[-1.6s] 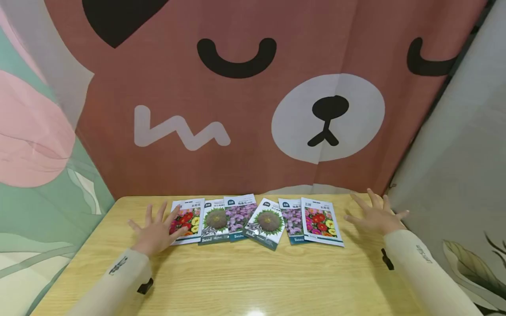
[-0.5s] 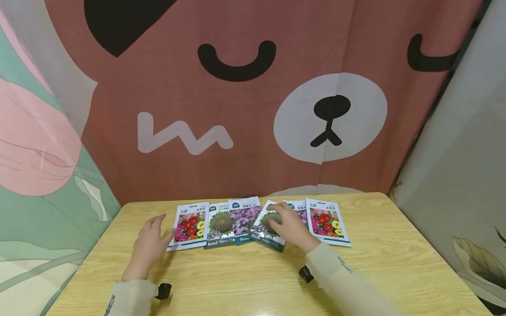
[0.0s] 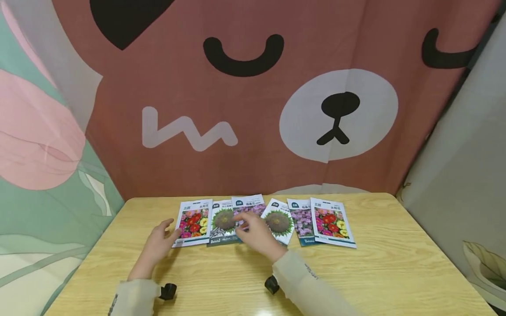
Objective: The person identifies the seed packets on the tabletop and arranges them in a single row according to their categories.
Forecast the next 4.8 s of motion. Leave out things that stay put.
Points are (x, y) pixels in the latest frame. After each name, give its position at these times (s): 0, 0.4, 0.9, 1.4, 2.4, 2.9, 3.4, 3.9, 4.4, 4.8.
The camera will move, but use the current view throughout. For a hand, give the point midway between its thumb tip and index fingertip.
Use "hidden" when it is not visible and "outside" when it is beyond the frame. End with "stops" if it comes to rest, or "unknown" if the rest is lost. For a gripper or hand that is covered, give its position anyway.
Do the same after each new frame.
multicolored flower seed packet: (193, 223) (193, 223) (193, 223) (190, 224) (188, 232) (191, 237) (185, 252) (179, 266) (177, 272) (177, 278)
left hand: (177, 225) (179, 227) (179, 227) (174, 231) (172, 241) (174, 246) (169, 236) (167, 241) (167, 240) (167, 245)
right hand: (236, 224) (215, 232) (209, 234) (210, 237) (212, 239) (212, 247) (207, 258) (200, 272) (199, 279) (199, 281)

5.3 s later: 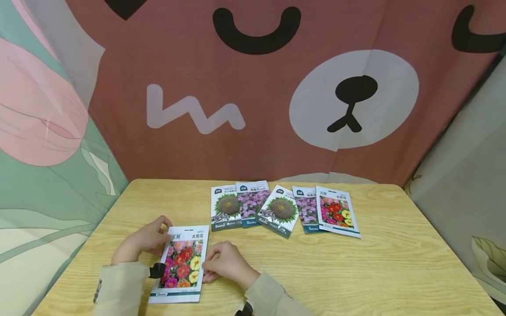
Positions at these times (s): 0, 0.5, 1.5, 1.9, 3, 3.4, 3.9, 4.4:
left hand: (174, 232) (175, 234) (174, 233) (177, 229) (187, 204) (230, 204) (270, 199) (298, 202)
right hand: (204, 268) (204, 268) (204, 267) (203, 264) (251, 230) (297, 211) (327, 201) (346, 203)

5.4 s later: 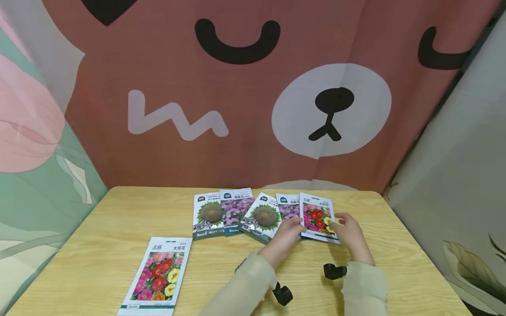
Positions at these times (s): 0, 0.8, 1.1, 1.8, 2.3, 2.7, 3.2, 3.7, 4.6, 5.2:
multicolored flower seed packet: (319, 218) (317, 219) (315, 219) (306, 220) (298, 225) (288, 231) (277, 235) (261, 238) (246, 247) (237, 248)
left hand: (307, 224) (303, 226) (301, 228) (289, 233) (279, 237) (267, 243) (256, 250) (239, 251) (226, 244) (220, 240)
right hand: (336, 218) (338, 225) (337, 224) (328, 219) (322, 214) (314, 214) (302, 215) (288, 216) (270, 222) (262, 230)

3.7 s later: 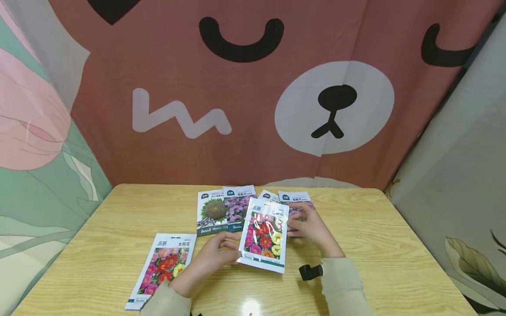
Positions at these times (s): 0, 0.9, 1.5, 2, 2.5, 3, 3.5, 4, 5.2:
multicolored flower seed packet: (265, 234) (250, 243) (241, 244) (232, 243) (220, 253) (212, 263) (210, 267) (209, 269) (208, 274)
left hand: (243, 247) (230, 241) (224, 236) (214, 232) (203, 238) (196, 245) (195, 248) (195, 251) (193, 258)
right hand: (291, 213) (274, 219) (265, 226) (253, 242) (243, 250) (235, 262) (233, 264) (233, 267) (232, 273)

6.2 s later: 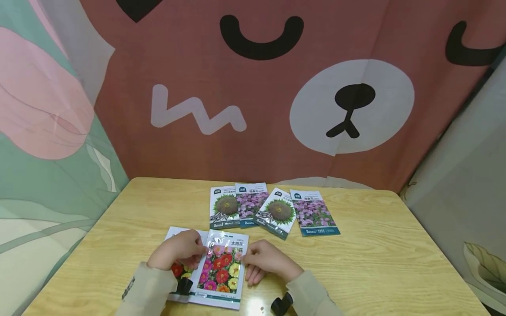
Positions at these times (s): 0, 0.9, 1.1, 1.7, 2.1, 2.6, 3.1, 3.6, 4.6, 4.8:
sunflower seed packet: (225, 207) (225, 207) (225, 207) (225, 207) (224, 206) (225, 204) (221, 203) (220, 197) (247, 212) (249, 220)
left hand: (206, 253) (208, 211) (210, 207) (213, 206) (214, 208) (208, 205) (211, 206) (213, 202) (230, 215) (231, 216)
right hand: (244, 266) (245, 233) (241, 223) (232, 217) (230, 222) (231, 222) (230, 220) (229, 217) (268, 210) (271, 215)

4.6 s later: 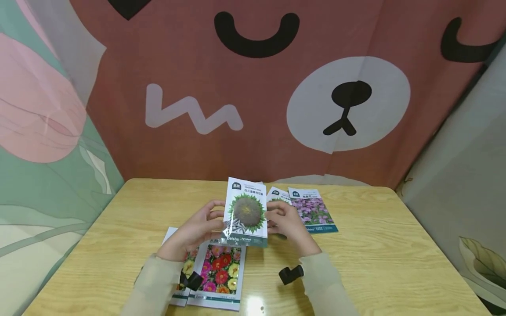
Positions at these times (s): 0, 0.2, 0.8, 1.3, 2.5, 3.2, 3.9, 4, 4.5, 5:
sunflower seed packet: (246, 212) (248, 220) (251, 229) (256, 240) (263, 267) (265, 270) (263, 272) stops
left hand: (228, 215) (230, 216) (233, 219) (239, 230) (246, 252) (247, 257) stops
right hand: (267, 209) (270, 214) (274, 224) (279, 215) (282, 236) (282, 237) (281, 240) stops

